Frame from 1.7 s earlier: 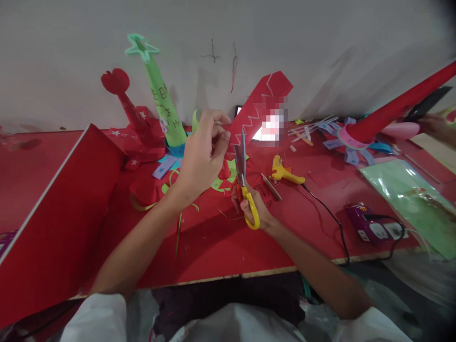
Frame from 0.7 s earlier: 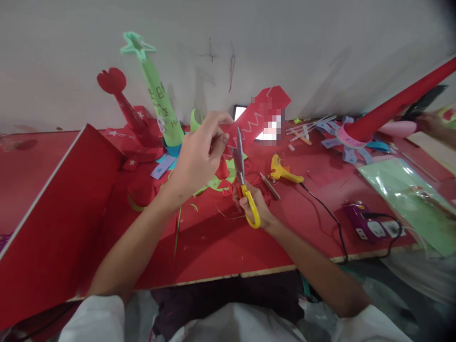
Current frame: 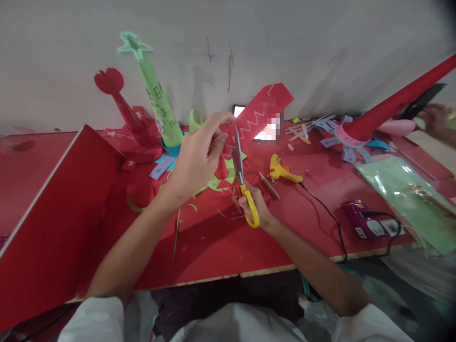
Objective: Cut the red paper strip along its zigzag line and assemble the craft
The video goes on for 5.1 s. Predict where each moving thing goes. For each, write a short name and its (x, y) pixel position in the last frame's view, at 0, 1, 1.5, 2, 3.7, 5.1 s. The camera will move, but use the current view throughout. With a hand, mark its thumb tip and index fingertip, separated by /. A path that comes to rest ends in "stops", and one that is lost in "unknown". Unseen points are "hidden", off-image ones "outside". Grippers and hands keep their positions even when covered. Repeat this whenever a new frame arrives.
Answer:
red paper strip with white zigzag line: (247, 123) (245, 126) (242, 127) (223, 113) (207, 144) (207, 149)
large scissors with yellow and red handles: (241, 181) (240, 179) (240, 179) (234, 178) (230, 183) (229, 185)
left hand: (225, 136)/(237, 123) (227, 134)/(236, 126) (227, 134)/(234, 125) (204, 111)/(210, 115) (191, 133)/(195, 140) (192, 137)/(194, 143)
right hand: (238, 197)/(235, 198) (232, 194)/(239, 197) (232, 194)/(240, 196) (227, 196)/(235, 194) (226, 202)/(238, 198) (224, 205)/(238, 200)

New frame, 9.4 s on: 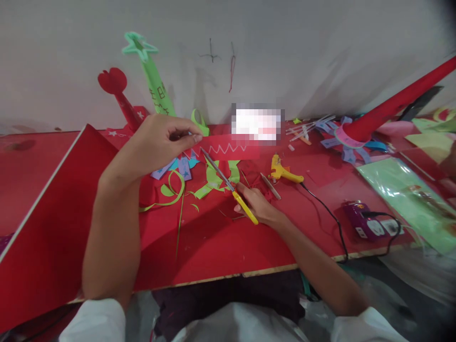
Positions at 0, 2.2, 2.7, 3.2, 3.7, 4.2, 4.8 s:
red paper strip with white zigzag line: (214, 148) (238, 116) (248, 122) (251, 120) stops
large scissors with yellow and red handles: (230, 187) (242, 178) (247, 174) stops
left hand: (200, 138)/(201, 143) (224, 122)/(213, 128) (242, 134)/(230, 140) (242, 134)/(232, 140) (239, 135)/(229, 141) stops
right hand: (229, 207)/(233, 197) (236, 197)/(237, 196) (244, 191)/(238, 187) (245, 191)/(239, 189) stops

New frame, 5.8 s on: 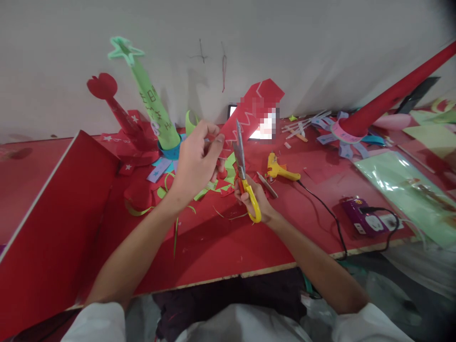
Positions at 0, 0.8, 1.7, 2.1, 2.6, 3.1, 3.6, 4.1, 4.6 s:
red paper strip with white zigzag line: (242, 122) (239, 125) (236, 127) (234, 128) (233, 129) (198, 95) (214, 119) (206, 127) (206, 128)
large scissors with yellow and red handles: (243, 176) (242, 175) (241, 176) (240, 177) (236, 178) (232, 180) (242, 179) (239, 181) (238, 180)
left hand: (231, 135)/(221, 142) (226, 135)/(217, 140) (227, 134)/(220, 144) (229, 134)/(219, 148) (229, 132)/(219, 146) (187, 106)/(184, 119) (191, 125)/(191, 135) (186, 129)/(183, 140) (186, 128)/(183, 139)

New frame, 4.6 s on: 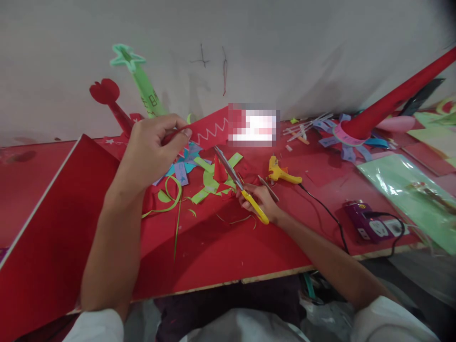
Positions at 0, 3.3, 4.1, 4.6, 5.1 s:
red paper strip with white zigzag line: (207, 133) (210, 152) stops
left hand: (186, 133)/(183, 144) (198, 145)/(195, 154) stops

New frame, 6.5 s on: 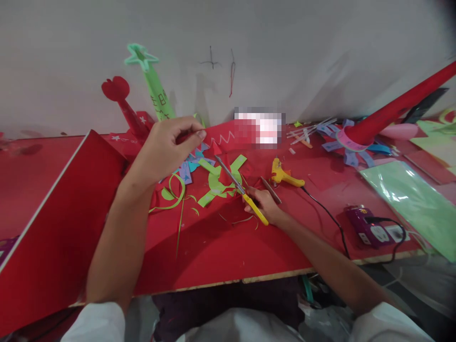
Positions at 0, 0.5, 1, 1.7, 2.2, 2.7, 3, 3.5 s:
red paper strip with white zigzag line: (216, 141) (240, 147) (257, 178) (256, 182) stops
large scissors with yellow and red handles: (241, 190) (265, 181) (296, 173) (295, 175) (293, 178) (291, 180) (290, 180) hidden
left hand: (204, 134)/(199, 145) (225, 155)/(223, 154) (248, 179)/(247, 178) (249, 182)/(246, 182) (251, 177)/(242, 182) (248, 180)/(242, 184) (248, 180)/(244, 185) (246, 181)/(246, 185)
right hand: (238, 208)/(246, 203) (247, 191)/(257, 191) (261, 184)/(270, 183) (265, 182)/(270, 184) (261, 184)/(268, 186) (261, 187)/(267, 187) (260, 188)/(266, 188) unknown

